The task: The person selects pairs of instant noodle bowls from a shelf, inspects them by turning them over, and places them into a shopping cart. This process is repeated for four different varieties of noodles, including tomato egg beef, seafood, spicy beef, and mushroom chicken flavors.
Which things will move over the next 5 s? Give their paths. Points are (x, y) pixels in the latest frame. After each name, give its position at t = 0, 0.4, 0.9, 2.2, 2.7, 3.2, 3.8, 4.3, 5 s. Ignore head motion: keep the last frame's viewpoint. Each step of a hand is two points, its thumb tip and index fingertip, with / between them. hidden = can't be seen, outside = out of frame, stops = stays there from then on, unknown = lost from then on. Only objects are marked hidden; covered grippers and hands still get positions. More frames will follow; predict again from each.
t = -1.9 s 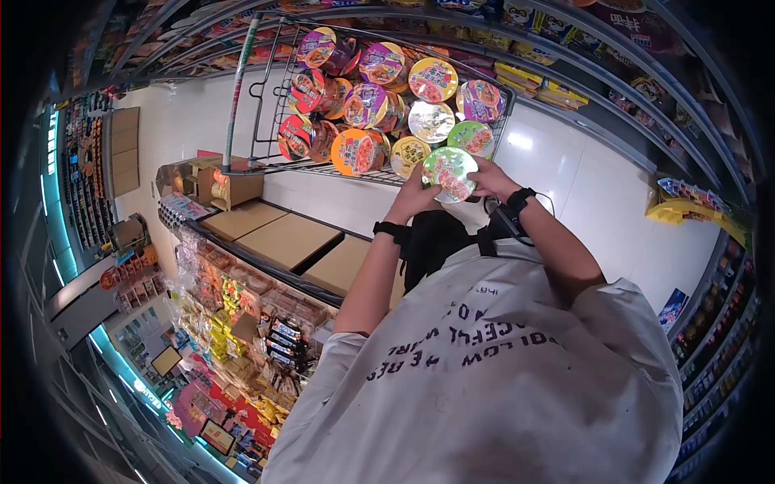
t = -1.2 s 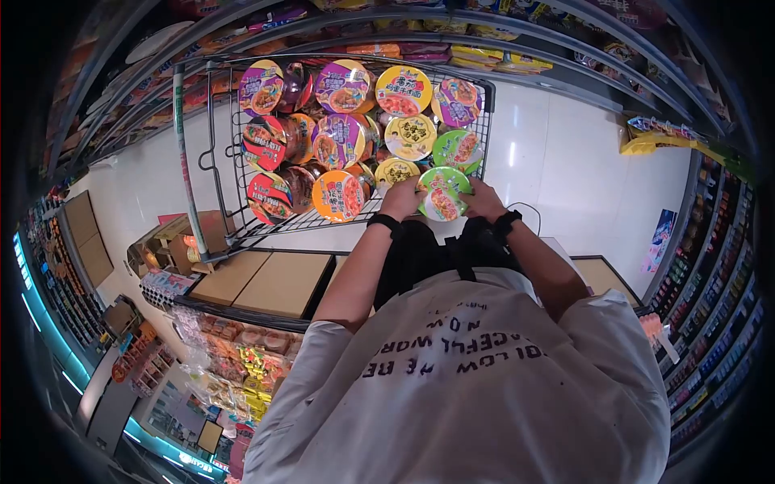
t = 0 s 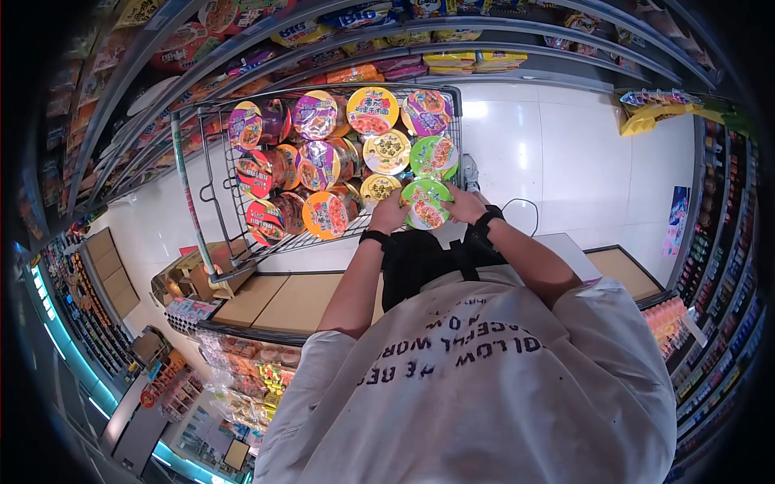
left hand: (410, 207)/(403, 193) (409, 209)/(399, 197) (412, 213)/(402, 203) (395, 215)/(386, 199) (398, 213)/(391, 197) (403, 208)/(396, 192) (404, 203)/(396, 196) (400, 204)/(394, 196) (317, 226)/(307, 220)
right hand: (442, 202)/(444, 186) (443, 203)/(443, 180) (455, 198)/(447, 180) (436, 159)/(428, 140) (442, 180)/(410, 151) (448, 179)/(414, 143) (445, 179)/(416, 142) (437, 189)/(447, 182) (458, 213)/(457, 207)

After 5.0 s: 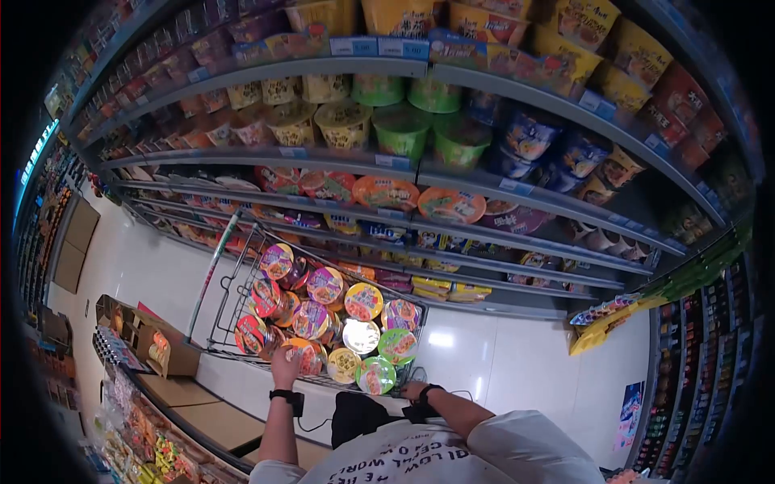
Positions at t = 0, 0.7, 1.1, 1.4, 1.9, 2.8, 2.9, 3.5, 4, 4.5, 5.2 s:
yellow tomato noodle bowl with blue cartoon panel: hidden hidden hidden hidden outside outside outside outside (354, 195) (337, 264) (461, 325)
yellow tomato noodle bowl with pink cartoon panel: hidden hidden hidden hidden outside outside outside outside (494, 237) (464, 309) (549, 347)
wire shopping cart: (317, 317) (309, 315) (310, 317) (323, 328) (366, 339) stops
left hand: (294, 356)/(289, 347) (209, 289)/(198, 276) (217, 299)/(202, 281) (229, 308)/(212, 290) (215, 213)/(215, 176) outside outside outside (349, 281)/(340, 213) (266, 267)/(323, 232) (421, 402)/(383, 300)
right hand: (400, 396)/(401, 393) (372, 408)/(376, 405) (373, 394)/(378, 392) (420, 378)/(421, 375) (586, 286)/(574, 279) outside outside (502, 12)/outside (440, 298)/(487, 251) (430, 366)/(476, 312) (504, 395)/(537, 353)

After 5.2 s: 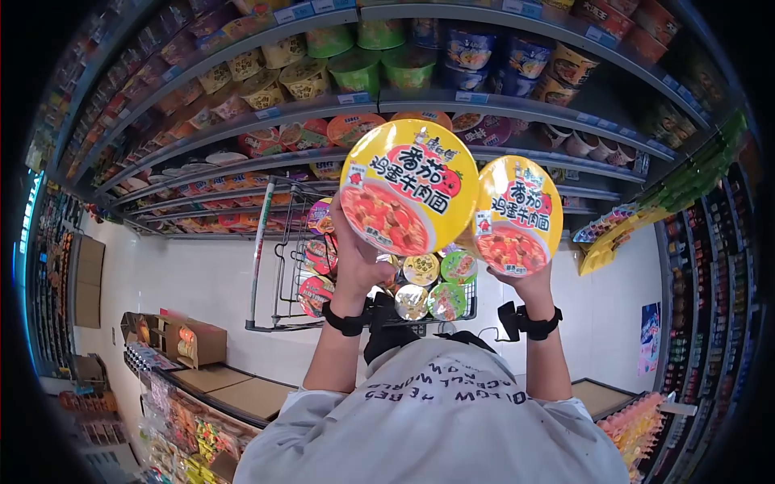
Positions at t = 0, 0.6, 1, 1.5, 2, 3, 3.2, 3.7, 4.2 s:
yellow tomato noodle bowl with blue cartoon panel: (409, 188) (509, 268) (525, 272) (471, 311) (453, 329) (447, 304) (447, 306) (446, 295) (451, 309)
yellow tomato noodle bowl with pink cartoon panel: (516, 217) (579, 270) (590, 272) (538, 295) (522, 302) (515, 280) (519, 285) (517, 275) (522, 283)
left hand: (383, 258)/(344, 184) (511, 321)/(493, 279) (529, 312)/(509, 274) (465, 320)/(438, 292) (419, 357)/(421, 313) (402, 322)/(424, 290) (401, 321)/(426, 290) (404, 317)/(424, 290) (410, 330)/(437, 289)
right hand: (485, 273)/(508, 227) (563, 314)/(590, 260) (566, 309)/(610, 259) (554, 294)/(540, 263) (562, 296)/(519, 270) (551, 268)/(522, 260) (554, 281)/(523, 261) (554, 265)/(526, 260) (563, 283)/(525, 257)

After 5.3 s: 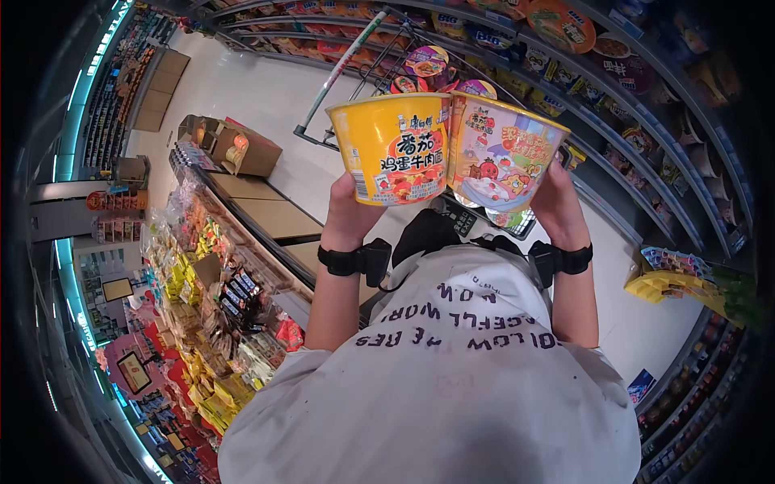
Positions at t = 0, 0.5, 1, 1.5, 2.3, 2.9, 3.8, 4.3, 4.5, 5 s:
yellow tomato noodle bowl with blue cartoon panel: (392, 148) (356, 101) (394, 89) (387, 90) (378, 88) (370, 92) (486, 177) (500, 150) (494, 161) (488, 159)
yellow tomato noodle bowl with pink cartoon panel: (504, 152) (461, 100) (489, 117) (496, 134) (468, 118) (505, 112) (534, 236) (544, 132) (515, 119) (508, 117)
left hand: (340, 173)/(387, 138) (301, 101)/(349, 84) (344, 65)/(385, 63) (332, 59)/(378, 58) (337, 67)/(379, 63) (313, 68)/(361, 63) (471, 154)/(476, 167) (499, 158)/(487, 148) (489, 165)/(479, 157) (473, 165)/(467, 153)
right hand: (554, 161)/(521, 140) (505, 107)/(482, 94) (517, 145)/(505, 125) (536, 176)/(519, 137) (512, 145)/(479, 117) (546, 161)/(531, 120) (564, 247)/(543, 237) (557, 139)/(555, 139) (531, 121)/(530, 123) (522, 130)/(528, 121)

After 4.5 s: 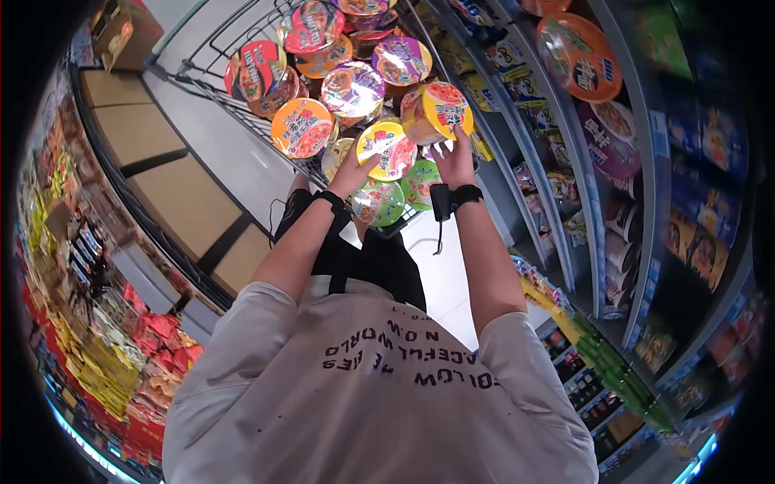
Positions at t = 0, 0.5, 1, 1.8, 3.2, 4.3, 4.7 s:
blue seafood noodle bowl: hidden hidden hidden (748, 203) (740, 189) (329, 197) (254, 193)
blue seafood noodle bowl: hidden hidden hidden (719, 218) (716, 225) (426, 188) (381, 221)
left hand: (378, 156)/(369, 138) (357, 148)/(356, 127) (363, 155)/(366, 140) unknown
right hand: (458, 129)/(455, 124) (440, 130)/(454, 120) (431, 174)/(432, 169) (655, 281)/(659, 266) (720, 281)/(718, 261) (490, 220)/(466, 198) (449, 194)/(387, 178)

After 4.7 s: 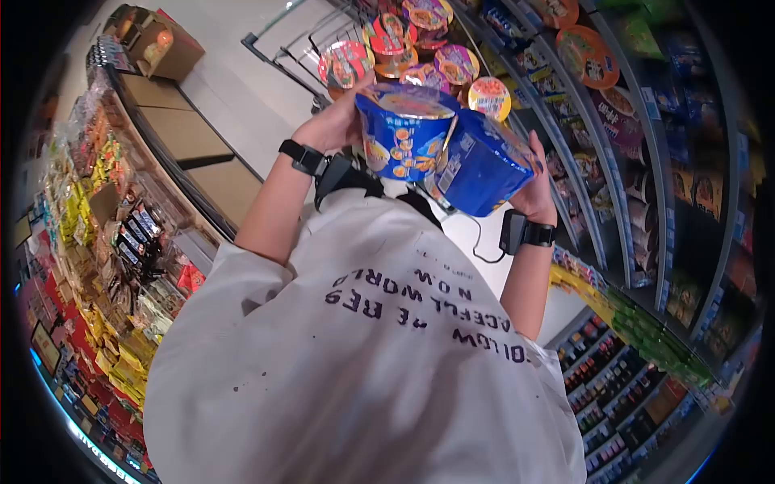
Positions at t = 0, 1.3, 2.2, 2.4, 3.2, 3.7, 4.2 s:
blue seafood noodle bowl: (406, 131) (518, 164) (616, 278) (612, 270) (581, 279) (583, 263) (580, 263)
blue seafood noodle bowl: (482, 165) (577, 196) (615, 269) (608, 269) (568, 263) (566, 252) (573, 247)
left hand: (377, 69)/(402, 94) (486, 131)/(494, 121) (610, 266)/(610, 222) (619, 249)/(606, 217) (579, 250)/(577, 232) (573, 252)/(564, 215) (569, 250)/(561, 210)
right hand: (534, 133)/(492, 128) (597, 243)/(597, 211) (608, 318)/(623, 286) (609, 320)/(617, 283) (614, 295)/(594, 261) (614, 283)/(596, 249) (608, 286)/(597, 246)

